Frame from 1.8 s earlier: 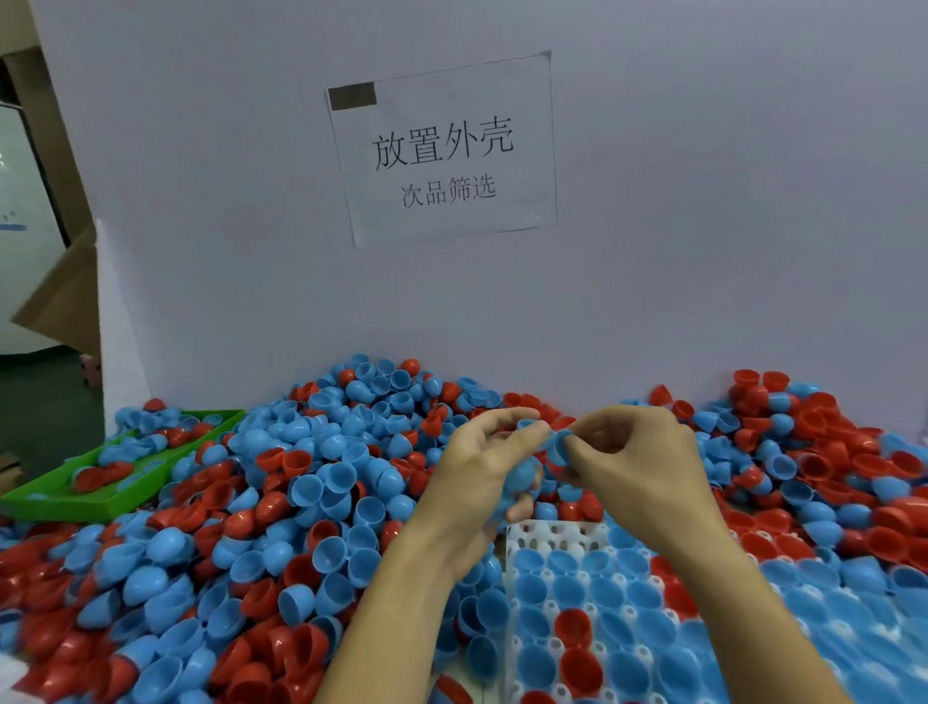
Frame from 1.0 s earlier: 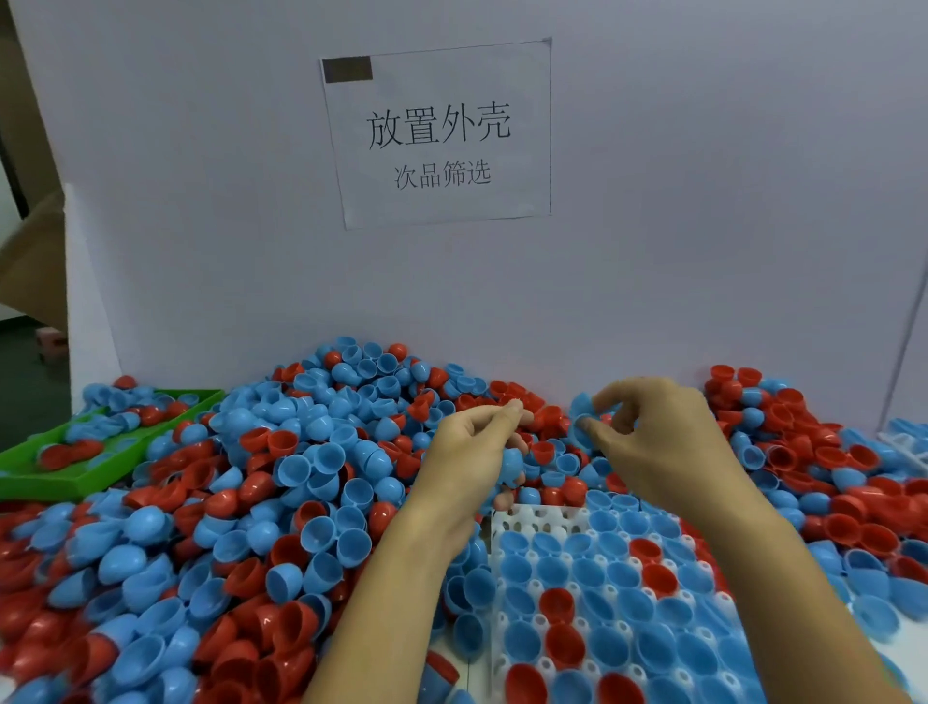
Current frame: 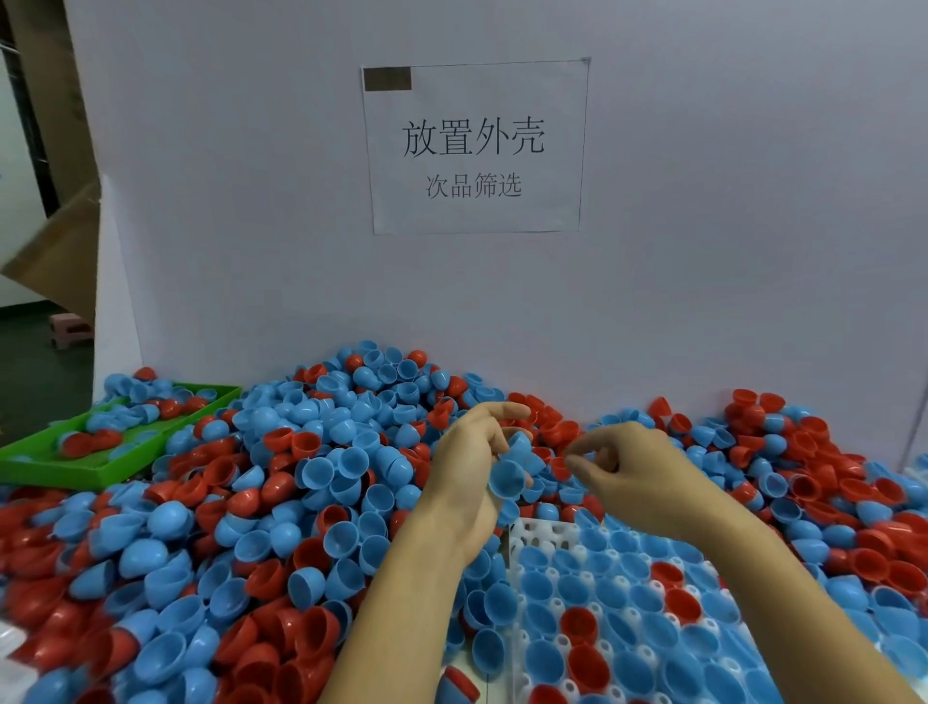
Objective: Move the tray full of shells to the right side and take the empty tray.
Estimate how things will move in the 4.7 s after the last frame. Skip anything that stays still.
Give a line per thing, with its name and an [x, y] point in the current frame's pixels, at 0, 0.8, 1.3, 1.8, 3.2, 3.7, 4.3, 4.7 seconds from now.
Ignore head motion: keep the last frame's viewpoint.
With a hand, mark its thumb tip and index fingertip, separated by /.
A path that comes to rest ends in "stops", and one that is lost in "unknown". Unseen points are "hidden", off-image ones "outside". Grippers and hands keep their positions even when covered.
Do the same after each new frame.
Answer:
blue plastic half shell: [508, 478] [568, 464] [565, 473] [554, 521] hidden hidden hidden hidden
left hand: [503, 450]/[533, 418] [556, 429]/[580, 439] [501, 408]/[518, 419] [496, 408]/[512, 411] outside outside outside outside
right hand: [562, 452]/[555, 453] [573, 444]/[558, 428] [582, 468]/[572, 480] [577, 519]/[578, 519] outside outside outside outside

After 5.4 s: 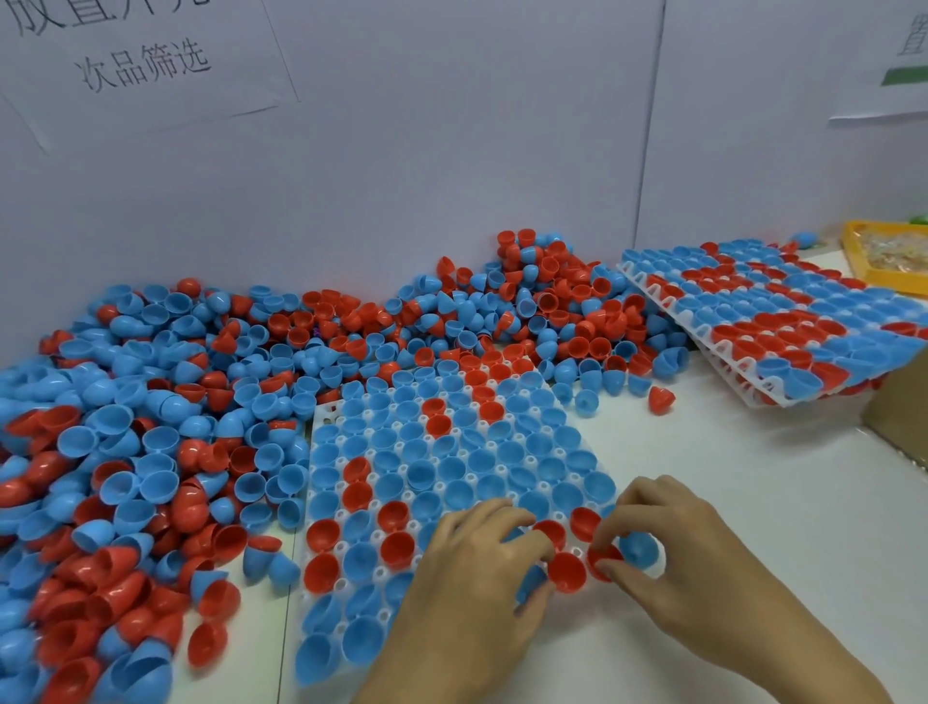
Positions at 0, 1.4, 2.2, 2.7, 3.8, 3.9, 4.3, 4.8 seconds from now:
blue plastic half shell: hidden [607, 385] [342, 374] [291, 406] hidden hidden hidden [299, 396]
left hand: [566, 563]/[572, 534] [285, 500]/[297, 482] [267, 507]/[286, 497] [258, 394]/[291, 386] [212, 434]/[231, 416] [209, 434]/[228, 417] [208, 436]/[236, 420] [239, 429]/[265, 432]
right hand: [580, 568]/[588, 567] [604, 392]/[595, 370] [344, 370]/[334, 364] [300, 395]/[271, 411] [336, 395]/[299, 381] [336, 400]/[297, 381] [327, 393]/[286, 373] [481, 352]/[462, 349]

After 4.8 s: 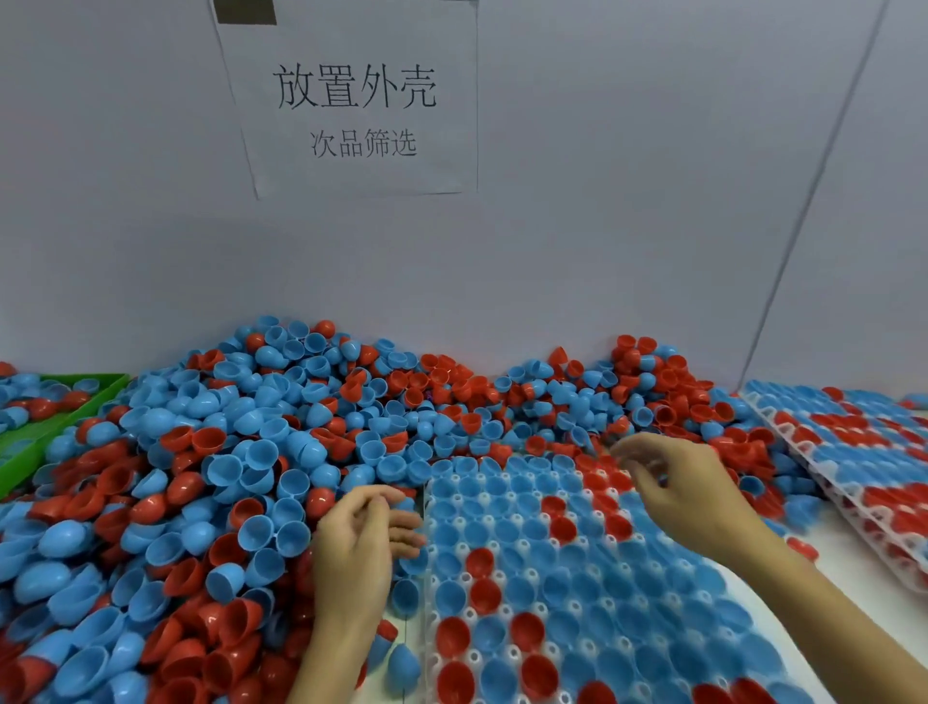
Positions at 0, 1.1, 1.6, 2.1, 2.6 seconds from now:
white tray filled with blue and red shells: [577, 585] [565, 595] [696, 661] outside outside
left hand: [378, 492]/[404, 501] [430, 582]/[414, 641] [528, 615]/[529, 700] outside outside
right hand: [629, 463]/[606, 455] [788, 621]/[769, 639] outside outside outside

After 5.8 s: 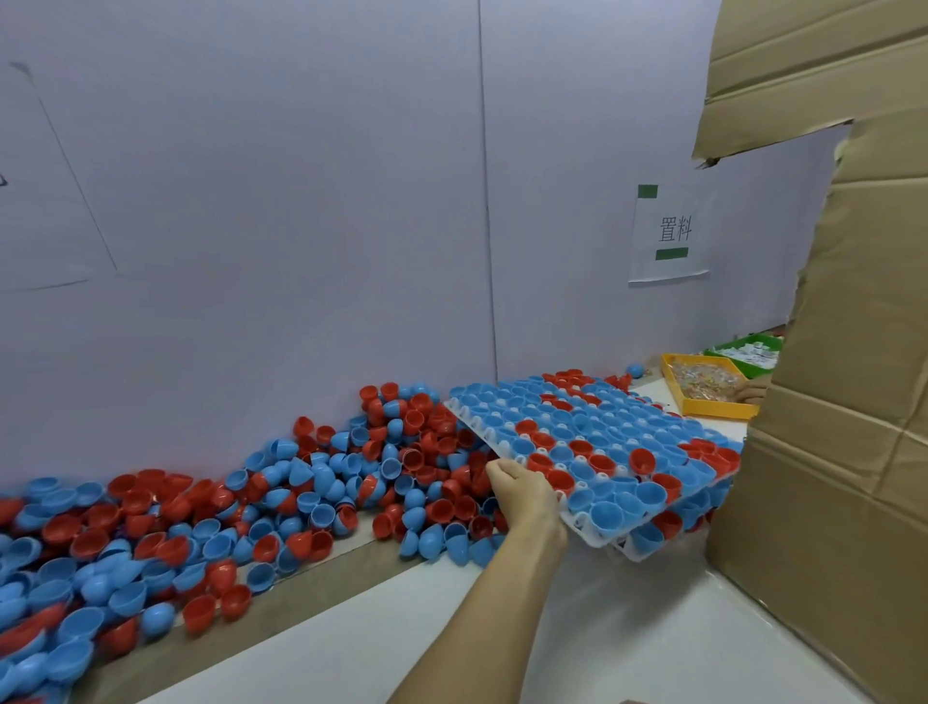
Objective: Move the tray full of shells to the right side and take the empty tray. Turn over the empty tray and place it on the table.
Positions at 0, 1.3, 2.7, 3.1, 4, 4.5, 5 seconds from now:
empty white perforated tray: hidden hidden hidden hidden outside [14, 668] outside

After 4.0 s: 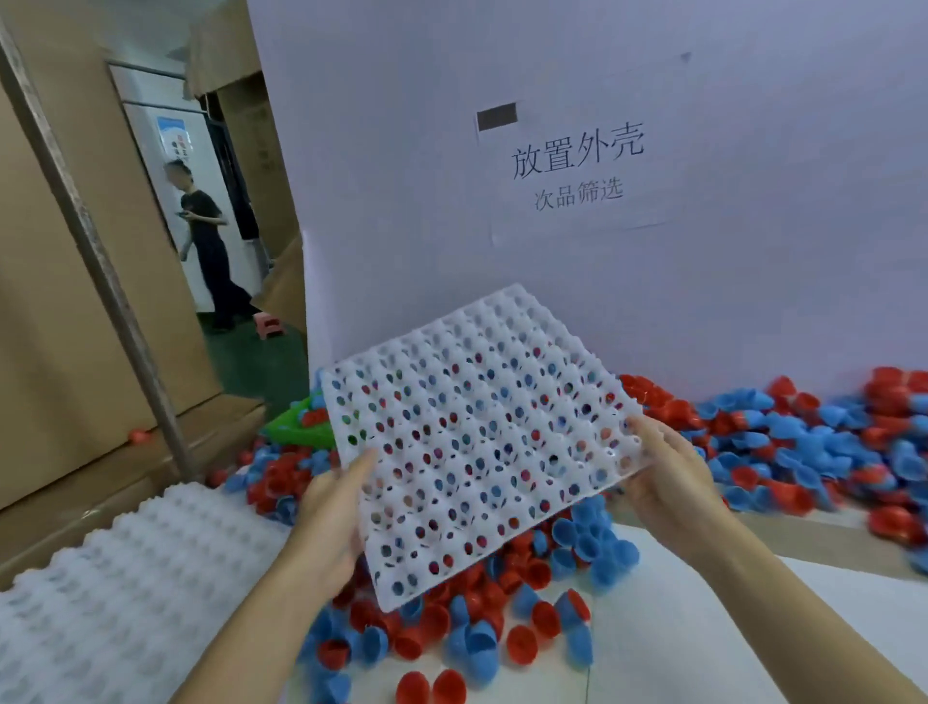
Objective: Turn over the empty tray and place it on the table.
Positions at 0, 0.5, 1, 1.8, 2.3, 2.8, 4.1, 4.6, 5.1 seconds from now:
empty white perforated tray: [478, 435] [638, 464] [766, 334] [809, 440] [789, 414] [726, 456] [798, 438] [785, 510] [772, 578]
left hand: [379, 448]/[385, 456] [533, 434]/[533, 420] [698, 411]/[682, 396] [640, 423]/[634, 444] [619, 420]/[602, 416] [580, 429]/[583, 434] [598, 484]/[613, 451] unknown
right hand: [626, 421]/[605, 422] [818, 525]/[799, 497] [830, 397]/[777, 387] outside/[851, 421] outside/[838, 457] outside/[893, 501] outside unknown

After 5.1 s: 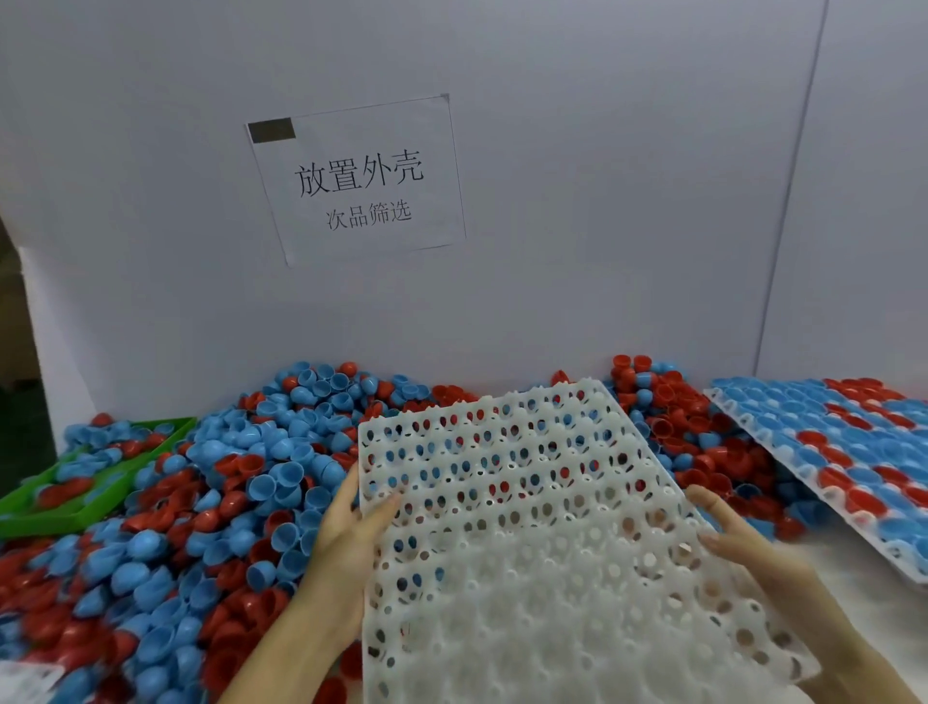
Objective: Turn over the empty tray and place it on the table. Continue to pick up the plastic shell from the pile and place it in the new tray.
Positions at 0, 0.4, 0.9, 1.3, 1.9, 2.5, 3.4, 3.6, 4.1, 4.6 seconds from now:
empty white perforated tray: [544, 552] [583, 591] [601, 643] [579, 618] [576, 600] [561, 588] [554, 562] stops
handful of blue and red shells: hidden hidden hidden hidden hidden hidden [457, 449] [456, 451] [461, 434] [409, 394]
left hand: [402, 494]/[380, 451] [450, 524]/[443, 483] [480, 580]/[449, 534] [460, 549]/[438, 504] [507, 545]/[513, 514] [509, 549]/[510, 543] [483, 494]/[469, 434] [473, 480]/[472, 433] [462, 455]/[462, 421] [422, 379]/[414, 379]
right hand: [665, 501]/[647, 453] [688, 535]/[703, 566] [724, 595]/[739, 582] [676, 562]/[700, 602] [649, 543]/[648, 495] [540, 500]/[540, 492] [539, 483]/[535, 478] stops

